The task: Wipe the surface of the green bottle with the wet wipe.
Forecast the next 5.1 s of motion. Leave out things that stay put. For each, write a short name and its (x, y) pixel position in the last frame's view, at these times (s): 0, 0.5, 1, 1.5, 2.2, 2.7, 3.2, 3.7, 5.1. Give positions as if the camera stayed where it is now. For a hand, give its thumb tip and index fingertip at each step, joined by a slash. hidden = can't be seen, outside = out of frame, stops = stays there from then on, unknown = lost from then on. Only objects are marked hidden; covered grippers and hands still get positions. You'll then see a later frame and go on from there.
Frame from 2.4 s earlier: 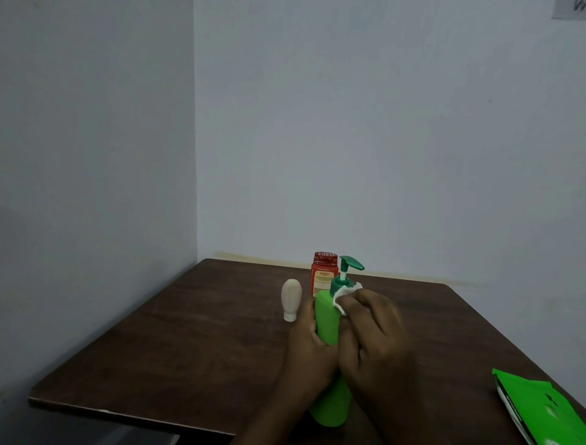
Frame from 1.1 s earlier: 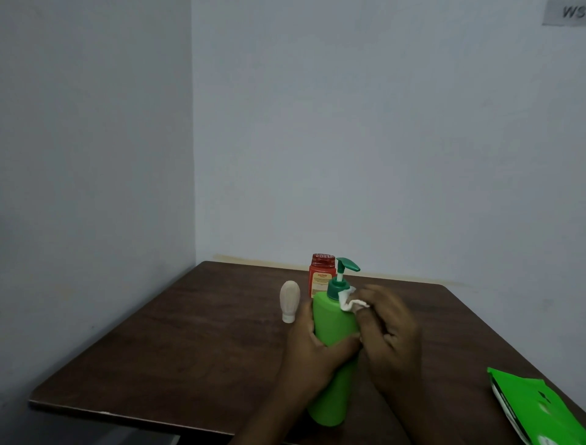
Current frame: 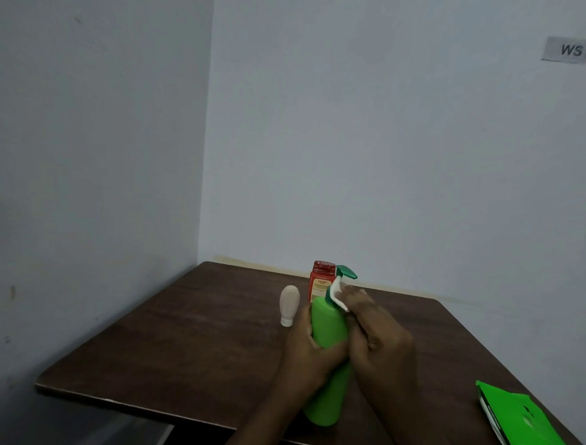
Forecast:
green pump bottle: (329, 349) (334, 352) (336, 349) (331, 349) (329, 349) (338, 346) (340, 347) (332, 348) (385, 304)
white wet wipe: (338, 293) (324, 288) (332, 282) (349, 294) (337, 293) (350, 255) (371, 273) (389, 317) (412, 387)
left hand: (357, 342)/(338, 310) (361, 341)/(338, 296) (364, 341)/(343, 308) (358, 337)/(340, 307) (353, 331)/(343, 308) (366, 340)/(343, 304) (366, 339)/(344, 302) (347, 376)/(323, 314) (401, 344)/(375, 315)
right hand: (357, 307)/(345, 289) (335, 271)/(325, 280) (349, 278)/(334, 281) (357, 294)/(348, 299) (346, 301)/(340, 286) (355, 250)/(345, 255) (382, 262)/(371, 264) (400, 311)/(389, 315) (418, 380)/(409, 373)

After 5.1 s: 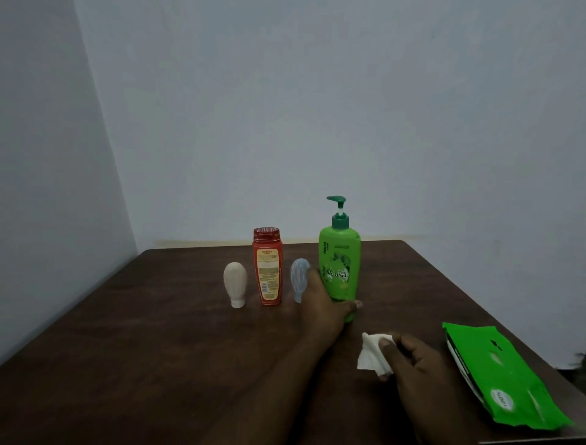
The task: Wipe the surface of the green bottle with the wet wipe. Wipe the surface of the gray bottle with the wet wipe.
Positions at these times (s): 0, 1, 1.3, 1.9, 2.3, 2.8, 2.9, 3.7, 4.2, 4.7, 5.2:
white wet wipe: (375, 353) (376, 355) (377, 356) (387, 343) (377, 343) (312, 348) (301, 353) (296, 351) (309, 351) (318, 353) (300, 368)
small gray squeeze bottle: (299, 279) (299, 279) (308, 277) (310, 283) (297, 354) (271, 403) (265, 406) (247, 420) (263, 413) (267, 410) (256, 417)
left hand: (362, 304)/(331, 278) (331, 303)/(323, 301) (310, 298)/(298, 302) (316, 306)/(307, 311) (296, 382)/(271, 385) (278, 415)/(260, 419) (278, 418)/(266, 410) (279, 418)/(274, 396) (281, 415)/(274, 393) (281, 412)/(275, 387) (281, 415)/(274, 402)
right hand: (380, 343)/(370, 339) (381, 343)/(373, 339) (383, 342)/(372, 340) (396, 332)/(386, 328) (385, 343)/(380, 332) (335, 367)/(322, 348) (312, 385)/(301, 360) (299, 412)/(293, 381) (324, 409)/(307, 363) (311, 413)/(299, 360) (308, 421)/(291, 376)

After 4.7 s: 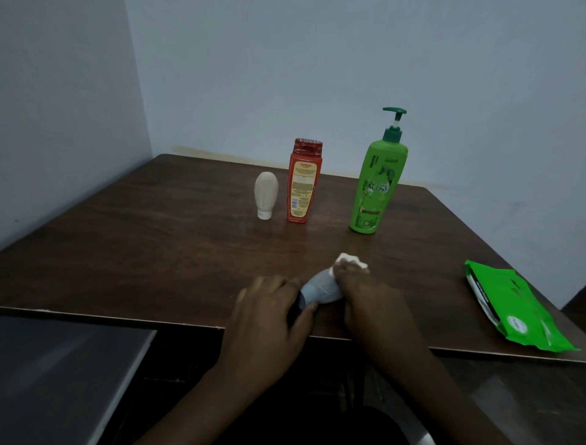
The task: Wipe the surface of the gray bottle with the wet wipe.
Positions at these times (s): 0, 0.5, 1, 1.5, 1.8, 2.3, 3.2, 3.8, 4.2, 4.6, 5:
white wet wipe: (349, 262) (331, 272) (346, 269) (323, 281) (327, 275) (335, 277) (326, 278) (310, 299) (329, 290) (347, 282) (356, 264)
small gray squeeze bottle: (323, 287) (312, 291) (325, 289) (303, 298) (303, 295) (312, 294) (315, 301) (305, 307) (316, 300) (327, 295) (330, 264)
left hand: (313, 303)/(306, 284) (313, 305)/(305, 295) (311, 304)/(302, 301) (306, 309)/(294, 313) (305, 300)/(298, 301) (305, 298)/(292, 315) (302, 318)/(301, 288) (297, 319)/(308, 300) (302, 318)/(307, 308) (303, 316)/(304, 308) (314, 297)/(310, 283)
right hand: (335, 310)/(328, 267) (333, 315)/(320, 278) (350, 306)/(336, 272) (336, 345)/(317, 304) (340, 325)/(318, 289) (350, 315)/(326, 281) (336, 300)/(318, 273) (321, 300)/(309, 289) (326, 296)/(315, 291) (352, 284)/(345, 275) (351, 261)/(351, 262)

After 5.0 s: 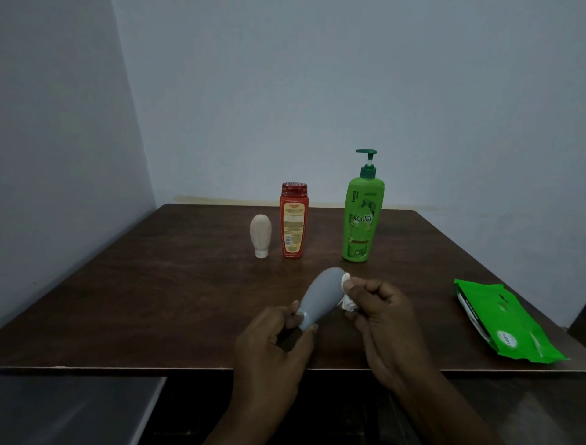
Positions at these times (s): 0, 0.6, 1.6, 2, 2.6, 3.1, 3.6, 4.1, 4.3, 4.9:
white wet wipe: (347, 294) (335, 310) (323, 302) (315, 306) (329, 307) (314, 322) (317, 316) (328, 312) (304, 327) (339, 315)
small gray squeeze bottle: (321, 296) (323, 279) (315, 326) (308, 327) (317, 325) (303, 331) (315, 334) (318, 332) (304, 340) (318, 328)
left hand: (311, 328)/(305, 316) (320, 315)/(307, 301) (311, 338)/(299, 327) (308, 339)/(293, 337) (311, 337)/(299, 332) (310, 337)/(303, 330) (313, 345)/(291, 297) (314, 349)/(298, 302) (314, 348)/(304, 311) (312, 335)/(307, 324)
right hand: (342, 291)/(342, 292) (335, 305)/(334, 306) (326, 315)/(318, 313) (322, 323)/(310, 319) (336, 316)/(326, 317) (330, 334)/(318, 339) (330, 318)/(320, 318) (336, 313)/(326, 312) (317, 333)/(306, 332) (348, 326)/(338, 323)

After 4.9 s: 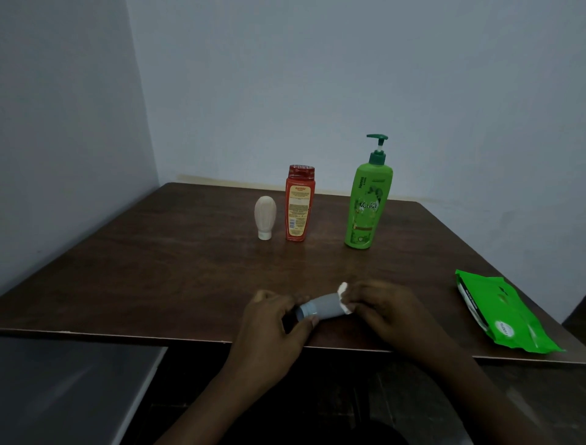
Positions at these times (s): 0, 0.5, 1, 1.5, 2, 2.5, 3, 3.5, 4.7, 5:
white wet wipe: (343, 296) (341, 296) (334, 304) (324, 310) (338, 303) (348, 296) (364, 279) (376, 249) (336, 302) (348, 256)
small gray squeeze bottle: (323, 307) (325, 310) (322, 310) (315, 314) (327, 314) (332, 309) (341, 279) (354, 272) (335, 271) (338, 281)
left hand: (317, 313)/(312, 303) (319, 318)/(315, 299) (322, 322)/(307, 274) (320, 329)/(303, 273) (319, 328)/(319, 301) (317, 324)/(316, 306) (332, 316)/(323, 310) (349, 310)/(322, 281) (328, 302)/(343, 292) (330, 306)/(346, 300)
right hand: (352, 307)/(342, 304) (348, 306)/(339, 298) (338, 303)/(330, 297) (324, 307)/(316, 302) (343, 297)/(336, 293) (358, 296)/(346, 284) (366, 271)/(358, 270) (387, 259)/(381, 246) (354, 296)/(342, 291) (360, 272)/(346, 256)

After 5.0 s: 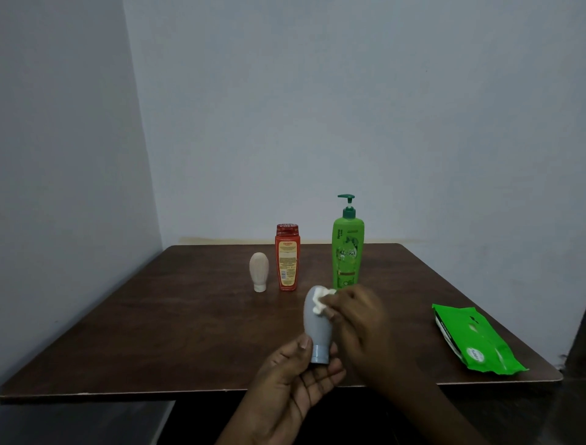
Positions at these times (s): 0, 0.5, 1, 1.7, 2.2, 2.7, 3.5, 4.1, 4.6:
white wet wipe: (322, 300) (319, 316) (314, 340) (322, 353) (314, 363) (301, 342) (321, 316) (334, 326) (353, 325)
small gray squeeze bottle: (317, 322) (306, 324) (285, 317) (284, 320) (287, 314) (282, 314) (295, 321) (277, 308) (312, 285)
left hand: (311, 345)/(327, 339) (307, 334)/(324, 332) (298, 318)/(307, 321) (291, 320)/(297, 324) (289, 314)/(300, 320) (304, 314)/(302, 323) (297, 308)/(306, 312) (294, 303)/(285, 302) (320, 301)/(305, 285)
right hand: (334, 313)/(320, 300) (328, 330)/(316, 320) (332, 360)/(318, 337) (333, 333)/(318, 325) (322, 351)/(304, 351) (320, 365)/(300, 347) (333, 332)/(324, 311) (340, 321)/(333, 316) (352, 314)/(347, 313)

